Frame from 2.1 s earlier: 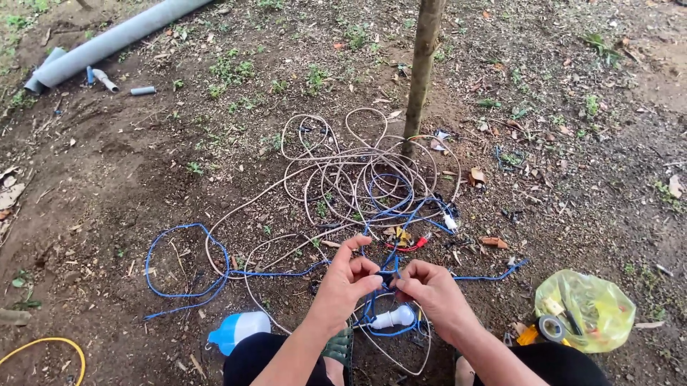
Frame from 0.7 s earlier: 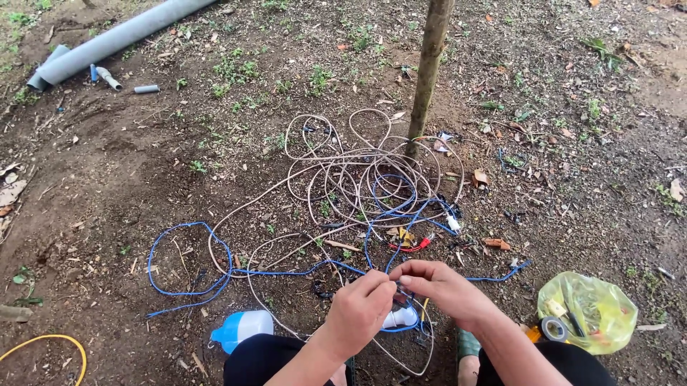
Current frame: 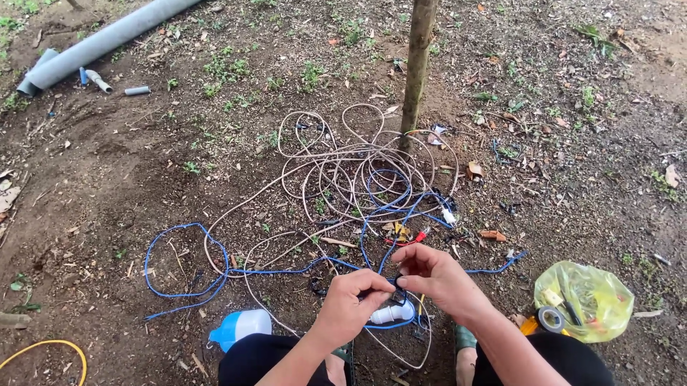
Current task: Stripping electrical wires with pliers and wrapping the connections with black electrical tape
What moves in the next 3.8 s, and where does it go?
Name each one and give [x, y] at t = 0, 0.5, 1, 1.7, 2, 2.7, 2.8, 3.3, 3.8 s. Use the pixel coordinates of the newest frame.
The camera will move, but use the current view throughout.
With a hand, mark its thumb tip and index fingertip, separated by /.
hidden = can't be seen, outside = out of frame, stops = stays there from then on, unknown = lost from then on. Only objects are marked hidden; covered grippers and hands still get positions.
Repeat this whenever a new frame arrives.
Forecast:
left hand: [384, 298]/[392, 293] [385, 297]/[387, 295] [382, 287]/[387, 282] [388, 304]/[394, 275] [391, 303]/[391, 275] [393, 289]/[398, 296] [393, 289]/[399, 294] [391, 289]/[400, 289] [396, 285]/[398, 289]
right hand: [402, 287]/[392, 264] [398, 296]/[390, 264] [407, 299]/[394, 272] [408, 305]/[409, 303] [411, 294]/[410, 287] [402, 297]/[404, 288] [403, 296]/[404, 285] [406, 300]/[407, 290] [406, 299]/[411, 296]

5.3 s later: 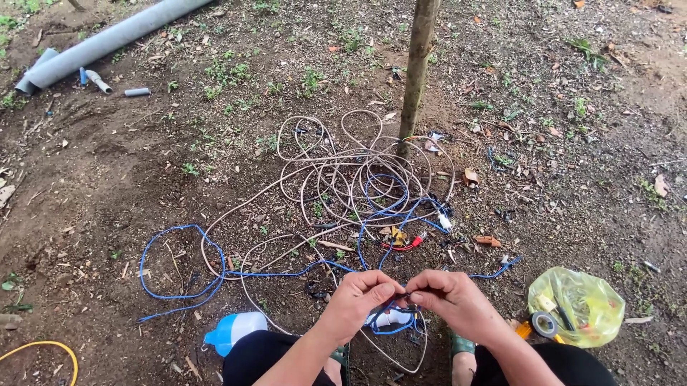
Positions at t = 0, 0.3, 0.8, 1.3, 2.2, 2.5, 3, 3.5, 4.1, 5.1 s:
blue electrical wire with black-taped joints: [401, 296] [403, 297] [400, 298] [406, 308] [410, 300] [413, 296] [415, 304] [416, 297] [411, 290] [421, 302]
left hand: [394, 290]/[402, 291] [396, 296]/[401, 294] [395, 309]/[402, 298] [402, 310]/[407, 318] [405, 296]/[402, 295] [395, 293]/[403, 297] [406, 308]/[411, 309] [405, 296]/[414, 300] [397, 298]/[402, 292] [421, 322]/[417, 323]
right hand: [414, 300]/[407, 298] [418, 306]/[410, 301] [412, 310]/[408, 301] [416, 314]/[415, 304] [421, 302]/[416, 292] [427, 299]/[421, 290] [426, 309]/[421, 300] [427, 302]/[421, 292] [424, 303]/[415, 288] [463, 273]/[454, 245]

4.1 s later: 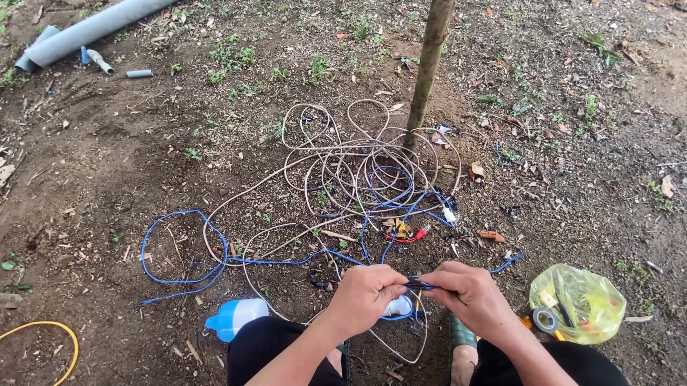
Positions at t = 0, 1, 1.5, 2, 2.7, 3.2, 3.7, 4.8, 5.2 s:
blue electrical wire with black-taped joints: [415, 284] [425, 295] [377, 249] [335, 206] [318, 220] [301, 232] [298, 244] [432, 286] [431, 287]
left hand: [401, 292]/[406, 286] [425, 316]/[421, 316] [349, 220]/[361, 220] [99, 167]/[112, 154] outside outside outside [419, 284]/[424, 284] [418, 288]/[425, 283]
right hand: [428, 297]/[419, 281] [469, 268]/[461, 240] [395, 299]/[392, 296] [553, 214]/[543, 212] [598, 204]/[585, 209] [598, 202]/[593, 203] [543, 225]/[545, 222] [448, 296]/[440, 288] [448, 294]/[437, 294]

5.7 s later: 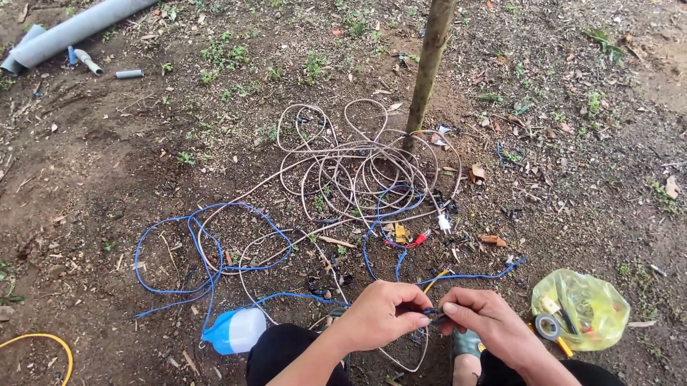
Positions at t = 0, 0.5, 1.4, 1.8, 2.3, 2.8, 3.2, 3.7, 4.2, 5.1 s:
blue electrical wire with black-taped joints: [433, 313] [429, 317] [428, 298] [429, 306] [429, 305] [424, 299] [422, 308] stops
left hand: [420, 323]/[426, 316] [416, 329]/[420, 320] [420, 303]/[422, 298] [420, 308]/[420, 308] [421, 309]/[428, 303] [414, 296]/[416, 294] [412, 302]/[414, 310] [414, 307]/[422, 312] [411, 301]/[416, 314] [416, 319]/[418, 312]
right hand: [448, 309]/[441, 323] [439, 313]/[442, 330] [444, 313]/[434, 288] [441, 309]/[434, 307] [438, 303]/[434, 315] [437, 308]/[431, 294] [433, 309]/[428, 306] [435, 305]/[431, 317] [436, 305]/[428, 305] [432, 305]/[426, 321]

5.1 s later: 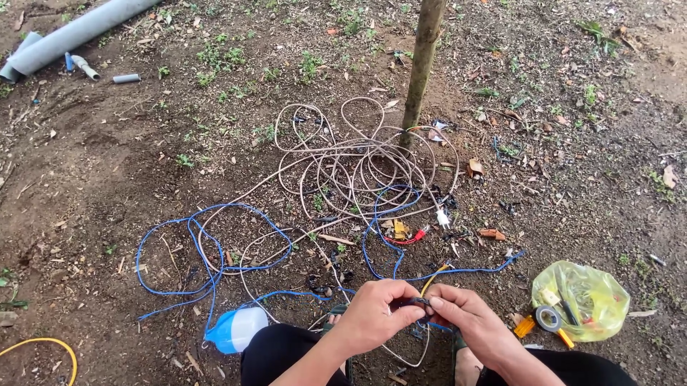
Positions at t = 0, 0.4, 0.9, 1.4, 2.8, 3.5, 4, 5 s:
left hand: [416, 314]/[418, 307] [409, 301]/[413, 303] [409, 300]/[411, 303] [409, 305]/[413, 306] [406, 303]/[411, 311] [403, 301]/[408, 310] [404, 300]/[411, 307] [412, 298]/[411, 298]
right hand: [432, 300]/[427, 316] [431, 302]/[428, 294] [424, 304]/[420, 293] [424, 306]/[418, 298] [427, 304]/[422, 297] [428, 301]/[424, 294] [422, 298]/[419, 293] [423, 291]/[422, 302]

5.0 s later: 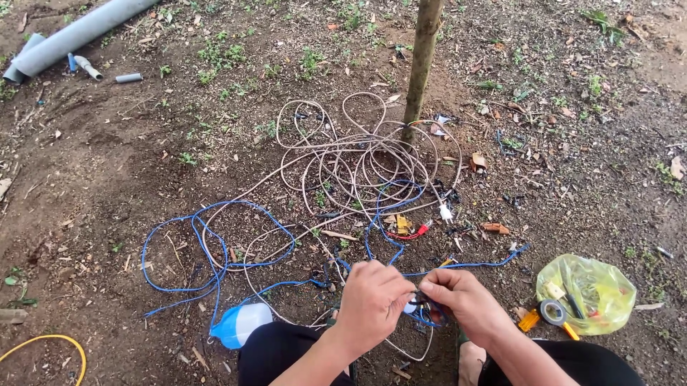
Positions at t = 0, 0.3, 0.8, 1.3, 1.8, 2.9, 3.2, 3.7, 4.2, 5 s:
blue electrical wire with black-taped joints: [418, 294] [410, 278] [402, 273] [410, 273] [404, 281] [405, 281] [410, 287] [407, 279] stops
left hand: [411, 294]/[411, 294] [426, 300]/[412, 294] [406, 289]/[398, 284] [405, 288]/[409, 290] [409, 298]/[405, 309] [396, 288]/[402, 276] [401, 289]/[406, 283] [397, 281]/[400, 277] [401, 289]/[410, 267] [400, 282]/[401, 287]
right hand: [424, 287]/[423, 298] [421, 282]/[416, 284] [409, 283]/[412, 281] [415, 277]/[414, 278] [412, 290]/[413, 293] [420, 280]/[409, 283] [424, 290]/[407, 284] [422, 284]/[415, 272] [419, 289]/[416, 283] [416, 290]/[409, 274]

